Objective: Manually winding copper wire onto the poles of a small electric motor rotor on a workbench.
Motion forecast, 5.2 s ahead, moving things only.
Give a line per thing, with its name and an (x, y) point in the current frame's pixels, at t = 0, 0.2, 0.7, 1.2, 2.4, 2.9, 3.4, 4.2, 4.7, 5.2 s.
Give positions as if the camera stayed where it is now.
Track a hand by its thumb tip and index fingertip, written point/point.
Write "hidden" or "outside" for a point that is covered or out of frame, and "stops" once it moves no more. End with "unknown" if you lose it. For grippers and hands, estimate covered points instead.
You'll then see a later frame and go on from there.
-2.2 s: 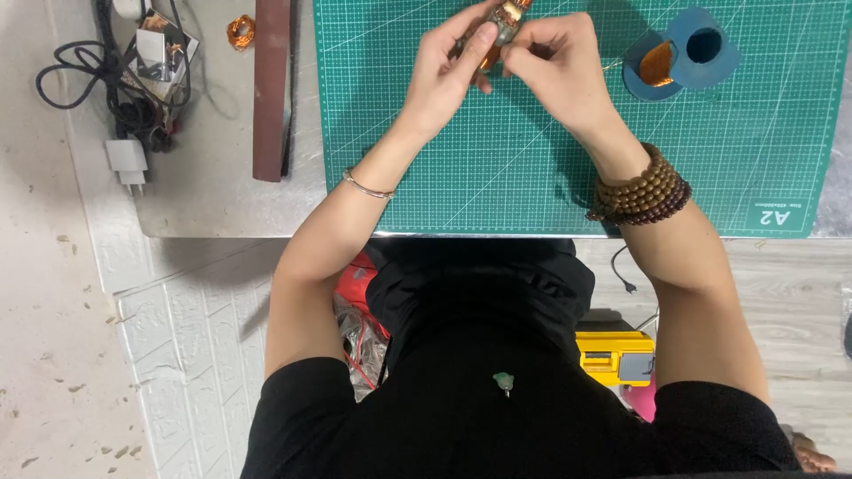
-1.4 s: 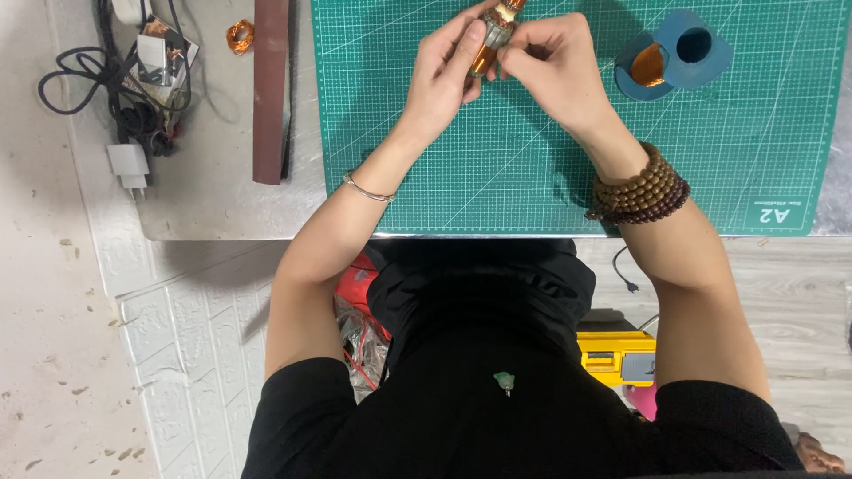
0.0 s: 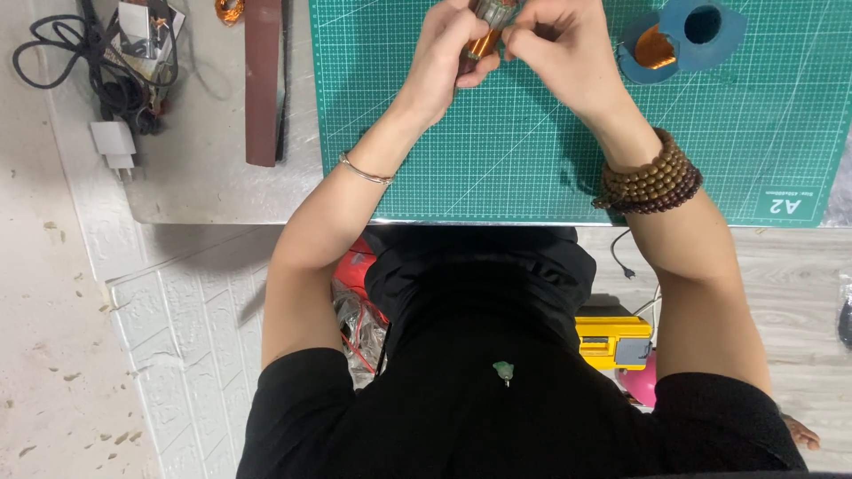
left hand: (486, 28)/(501, 25) (487, 30)/(488, 39) (494, 43)/(526, 1) outside (499, 13)/(509, 8) (485, 1)/(493, 5) (500, 6)/(511, 14) (510, 11)/outside (495, 3)/(510, 15) (510, 18)/outside
right hand: (507, 36)/(513, 60) (507, 38)/(508, 59) (504, 42)/(505, 65) (514, 30)/(507, 56) (511, 28)/(519, 55) (510, 28)/(526, 45) (510, 29)/(516, 57) (499, 25)/(503, 61) (510, 30)/(514, 60) (506, 21)/(505, 51)

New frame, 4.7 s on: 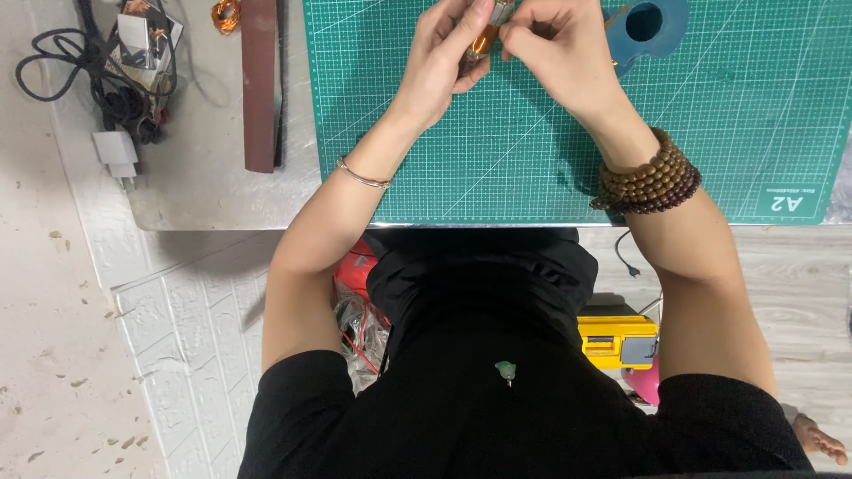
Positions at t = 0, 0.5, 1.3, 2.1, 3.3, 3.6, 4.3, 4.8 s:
small motor rotor with copper windings: (491, 24) (489, 6) outside outside (509, 11) (509, 9) (504, 17) (493, 40)
left hand: (486, 5)/(503, 17) (502, 20)/outside (489, 2)/outside (502, 21)/outside (466, 11)/outside (493, 8)/(510, 2) (485, 2)/outside (476, 34)/(507, 26)
right hand: (504, 32)/(509, 62) (499, 23)/(499, 53) (498, 7)/outside (496, 4)/(482, 3) (502, 7)/(499, 22) (494, 9)/(490, 11) (491, 21)/(487, 11) (483, 59)/(478, 45)

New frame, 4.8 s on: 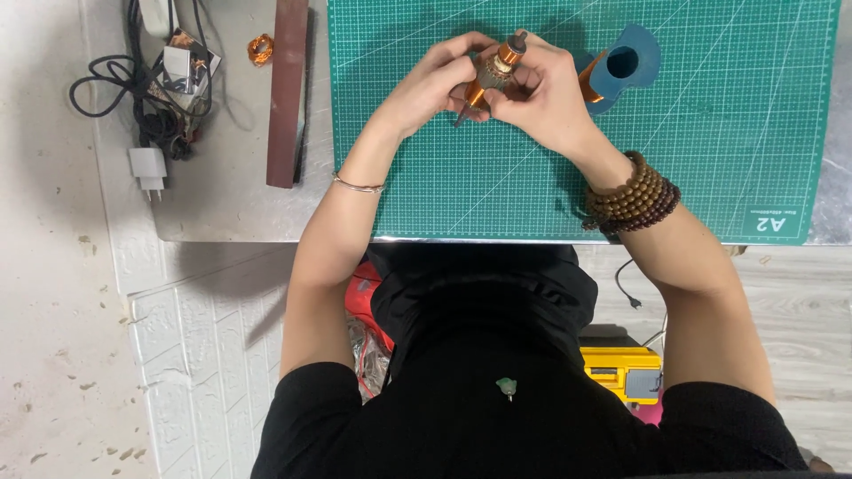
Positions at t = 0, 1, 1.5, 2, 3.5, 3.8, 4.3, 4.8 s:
small motor rotor with copper windings: (494, 75) (507, 44) (500, 36) (492, 35) (479, 52) (486, 51) (491, 49) (480, 29)
left hand: (479, 69)/(507, 63) (495, 51)/(509, 6) (491, 45)/(509, 8) (484, 41)/(505, 18) (487, 77)/(476, 78) (480, 39)/(498, 58) (480, 38)/(499, 53) (483, 39)/(496, 25)
right hand: (486, 91)/(481, 78) (498, 52)/(493, 20) (494, 49)/(495, 41) (501, 48)/(519, 54) (490, 65)/(493, 76) (496, 59)/(501, 70) (495, 55)/(499, 73) (492, 70)/(488, 57)

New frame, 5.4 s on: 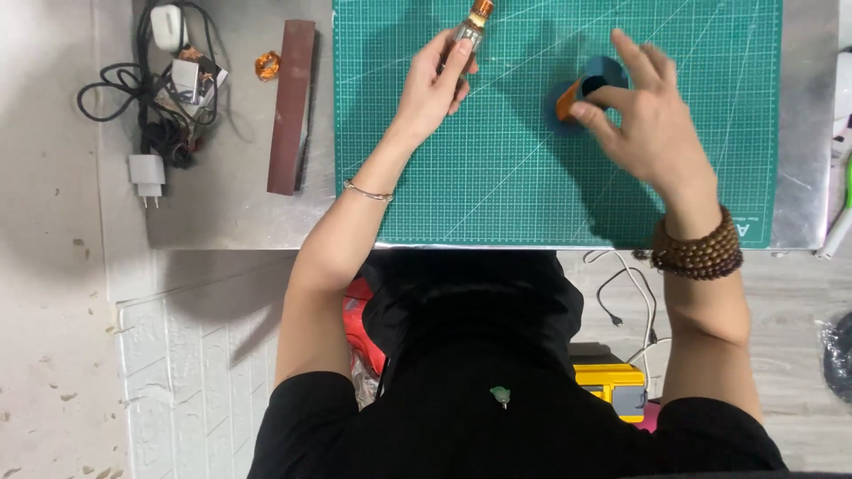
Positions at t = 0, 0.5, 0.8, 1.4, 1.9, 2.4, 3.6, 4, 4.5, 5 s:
small motor rotor with copper windings: (469, 35) (415, 13) (405, 22) (403, 29) (407, 33) (409, 36) (424, 45) (463, 47) (487, 63) (488, 67)
blue spool of copper wire: (587, 96) (607, 85) (617, 95) (655, 85) (671, 86) (674, 83) (676, 61) stops
left hand: (469, 46)/(480, 43) (410, 12)/(424, 24) (397, 8)/(414, 24) (395, 10)/(411, 24) (401, 13)/(417, 24) (404, 15)/(418, 28) (417, 26)/(433, 31) (468, 48)/(473, 57) (480, 55)/(495, 59) (483, 55)/(496, 76)
right hand: (573, 113)/(584, 106) (601, 83)/(605, 94) (616, 79)/(640, 90) (649, 56)/(680, 90) (665, 54)/(693, 89) (678, 47)/(702, 81) (614, 49)/(623, 35) (484, 66)/(486, 81) (505, 59)/(513, 82) (504, 61)/(527, 86)

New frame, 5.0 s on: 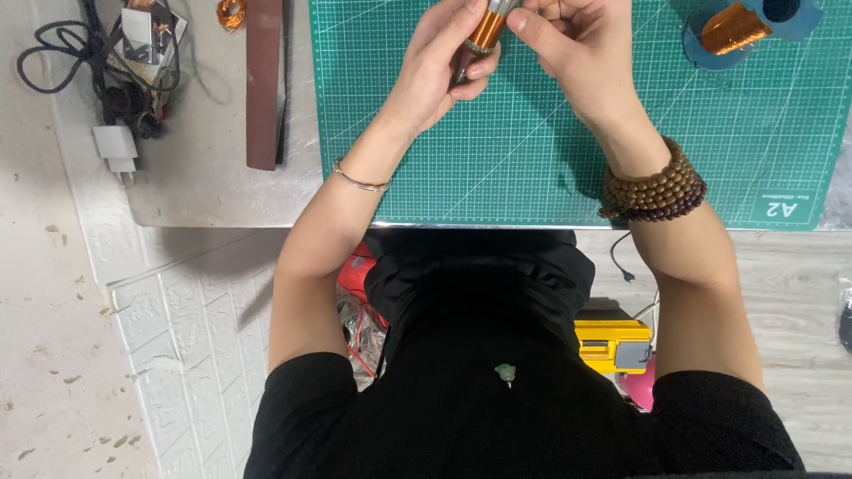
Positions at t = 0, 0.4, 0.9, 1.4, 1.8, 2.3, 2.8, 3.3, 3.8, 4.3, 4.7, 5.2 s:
left hand: (484, 3)/(502, 30) (472, 26)/(494, 35) (486, 37)/(511, 30) (486, 6)/outside (488, 21)/outside (480, 36)/(514, 1) (485, 42)/(513, 9) (497, 27)/(524, 7) (491, 10)/(511, 10) (489, 23)/(513, 26) (503, 19)/(521, 11) (502, 14)/outside
right hand: (513, 8)/(542, 41) (491, 27)/(504, 42) (487, 32)/(502, 47) (503, 20)/(508, 37) (505, 27)/(519, 51) (494, 34)/(508, 59) (496, 42)/(511, 63) (503, 39)/(510, 62) (509, 26)/(517, 56) stops

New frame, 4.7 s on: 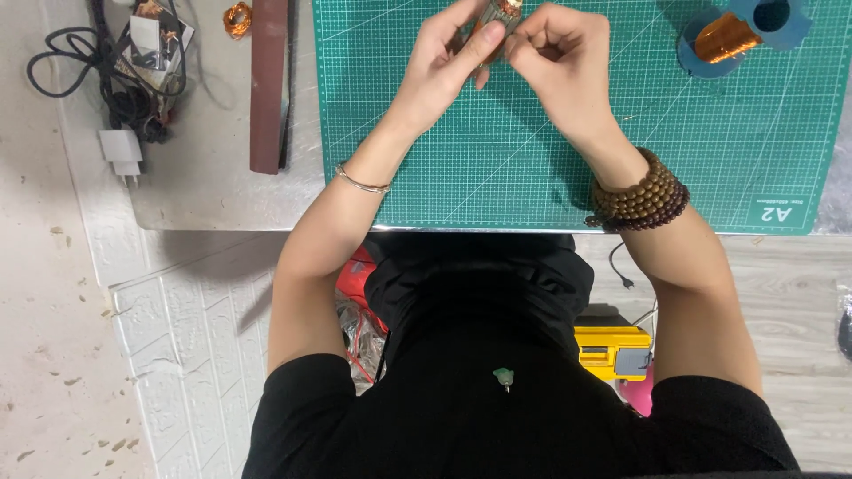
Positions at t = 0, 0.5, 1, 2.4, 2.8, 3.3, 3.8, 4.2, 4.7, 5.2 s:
left hand: (502, 28)/(519, 21) (501, 23)/outside (502, 26)/outside (485, 44)/(512, 12) (494, 39)/outside (499, 22)/(515, 3) (480, 15)/(500, 30) (503, 25)/outside (498, 20)/outside (488, 14)/(512, 15)

